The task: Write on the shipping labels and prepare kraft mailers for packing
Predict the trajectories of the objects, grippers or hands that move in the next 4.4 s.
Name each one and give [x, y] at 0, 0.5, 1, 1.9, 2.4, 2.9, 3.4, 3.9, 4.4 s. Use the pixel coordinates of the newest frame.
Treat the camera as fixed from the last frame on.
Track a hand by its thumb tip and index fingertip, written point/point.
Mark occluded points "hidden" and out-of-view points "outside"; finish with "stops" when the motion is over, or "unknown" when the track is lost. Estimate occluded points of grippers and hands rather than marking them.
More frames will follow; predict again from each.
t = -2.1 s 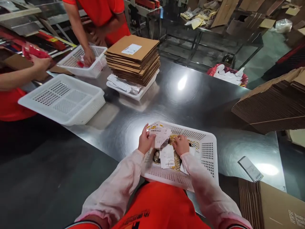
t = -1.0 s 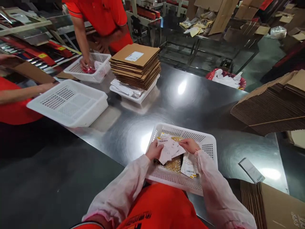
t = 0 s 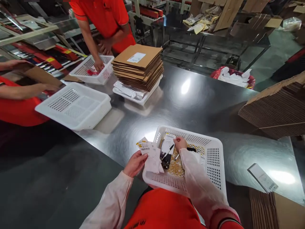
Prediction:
bunch of white shipping labels: [151, 156] [167, 136] [167, 145] [173, 184] [177, 216] [185, 192] [187, 174] [182, 179] [181, 178]
white pen with black ends: [178, 156] [181, 152] [182, 151] [183, 151] [191, 145] [194, 147] [219, 160] [203, 184] [199, 184]
white plastic basket of rubber bands: [185, 162] [185, 162] [185, 162] [185, 162] [183, 160] [189, 151] [196, 135] stops
left hand: [149, 154]/[150, 151] [164, 138]/[165, 135] [162, 145]/[166, 145] [166, 217]/[168, 222] [169, 209]/[170, 215] [179, 187]/[183, 191] [183, 169]/[186, 164] [176, 175]/[176, 166] [181, 184]/[185, 182]
right hand: [174, 140]/[174, 141] [183, 146]/[183, 140] [186, 151]/[184, 152] [179, 156]/[175, 155] [185, 145]/[187, 145] [191, 148]/[195, 146] [212, 159]/[215, 158] [201, 180]/[195, 176] [188, 174]/[190, 183]

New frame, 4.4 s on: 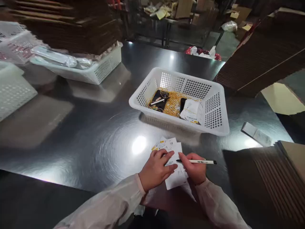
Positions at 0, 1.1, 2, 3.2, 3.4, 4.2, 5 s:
bunch of white shipping labels: [172, 162] [170, 163] [170, 162] [169, 164] [165, 163] stops
white pen with black ends: [197, 162] [194, 163] [197, 164] [200, 161] [194, 163] [189, 156] [189, 156]
left hand: [173, 171]/[178, 166] [172, 170]/[176, 166] [172, 170]/[176, 166] [169, 172]/[173, 168] [157, 173]/[160, 171] [163, 168]/[170, 162] [163, 169]/[170, 162]
right hand: [180, 153]/[185, 164] [179, 153]/[184, 167] [183, 154]/[188, 168] [185, 151]/[186, 161] [180, 154]/[178, 153] [174, 149]/[178, 160] [174, 149]/[178, 161]

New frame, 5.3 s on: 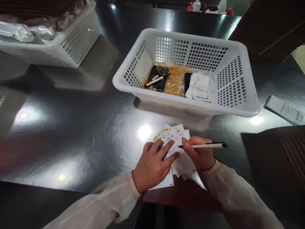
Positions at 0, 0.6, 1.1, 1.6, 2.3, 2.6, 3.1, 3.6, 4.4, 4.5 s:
bunch of white shipping labels: [174, 153] [174, 153] [174, 154] [164, 154] [154, 152] stops
white pen with black ends: [203, 146] [205, 145] [205, 144] [210, 144] [186, 135] [180, 133] [178, 134] [179, 133] stops
left hand: [171, 162]/[179, 153] [170, 162]/[179, 154] [170, 162]/[178, 153] [146, 159]/[153, 158] [152, 153]/[159, 142] stops
right hand: [183, 139]/[189, 152] [185, 138]/[193, 152] [185, 135]/[193, 150] [189, 135]/[191, 145] [166, 128]/[165, 131] [161, 127]/[166, 138] [160, 129]/[167, 140] [161, 129]/[168, 140] [164, 127]/[170, 140] [164, 127]/[170, 140]

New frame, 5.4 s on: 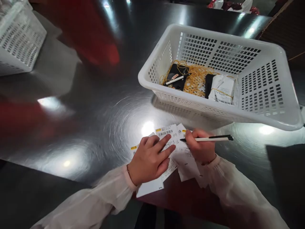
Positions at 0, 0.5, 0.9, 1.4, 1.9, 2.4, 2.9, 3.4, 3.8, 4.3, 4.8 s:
white pen with black ends: [207, 139] [210, 142] [204, 143] [202, 142] [202, 141] [202, 141] [205, 140] [206, 138] [211, 137] [236, 142] [224, 154]
left hand: [167, 157]/[175, 147] [172, 155]/[180, 148] [169, 154]/[174, 149] [169, 155]/[174, 148] [169, 155]/[174, 149] [169, 155]/[174, 149] [169, 154]/[174, 149] [169, 155]/[174, 149] [168, 154]/[171, 151] [175, 163]/[190, 161] [175, 163]/[189, 161]
right hand: [187, 130]/[194, 145] [188, 132]/[193, 146] [184, 135]/[191, 149] [182, 134]/[190, 149] [182, 135]/[192, 148] [183, 134]/[193, 148] [185, 132]/[193, 147] [186, 131]/[195, 145] [191, 130]/[199, 144] [208, 130]/[212, 145] [201, 143]/[213, 160]

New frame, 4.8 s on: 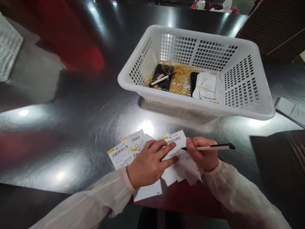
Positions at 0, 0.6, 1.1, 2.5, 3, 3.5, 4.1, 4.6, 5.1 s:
bunch of white shipping labels: [156, 161] [156, 161] [156, 161] [157, 161] [156, 161] [150, 158] stops
white pen with black ends: [208, 148] [208, 148] [208, 148] [213, 146] [215, 146] [197, 177] [195, 140] [192, 142] [192, 143]
left hand: [164, 161]/[178, 158] [164, 161]/[178, 158] [164, 161]/[178, 158] [162, 161]/[178, 158] [162, 170]/[169, 167] [147, 160]/[146, 163] [159, 161]/[166, 155] stops
right hand: [188, 139]/[199, 154] [188, 139]/[200, 154] [188, 140]/[201, 154] [192, 138]/[203, 153] [198, 133]/[194, 126] [180, 162]/[173, 159] [173, 132]/[181, 146] [174, 134]/[183, 149] [174, 135]/[184, 149]

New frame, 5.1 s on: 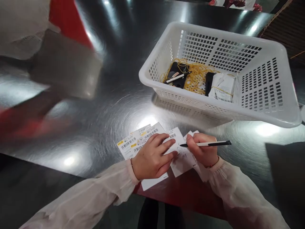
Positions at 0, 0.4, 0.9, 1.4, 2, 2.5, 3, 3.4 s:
white pen with black ends: [206, 144] [206, 144] [208, 145] [209, 144] [224, 139] [231, 151] [226, 152] [227, 151]
left hand: [170, 159]/[177, 153] [170, 158]/[178, 153] [170, 159]/[178, 153] [170, 159]/[178, 153] [170, 154]/[175, 153] [179, 156]/[193, 151] stops
right hand: [187, 135]/[197, 150] [188, 135]/[197, 151] [190, 134]/[198, 150] [192, 133]/[201, 150] [210, 125]/[213, 140] [211, 139]/[218, 156] [207, 140]/[218, 157] [208, 141]/[221, 158]

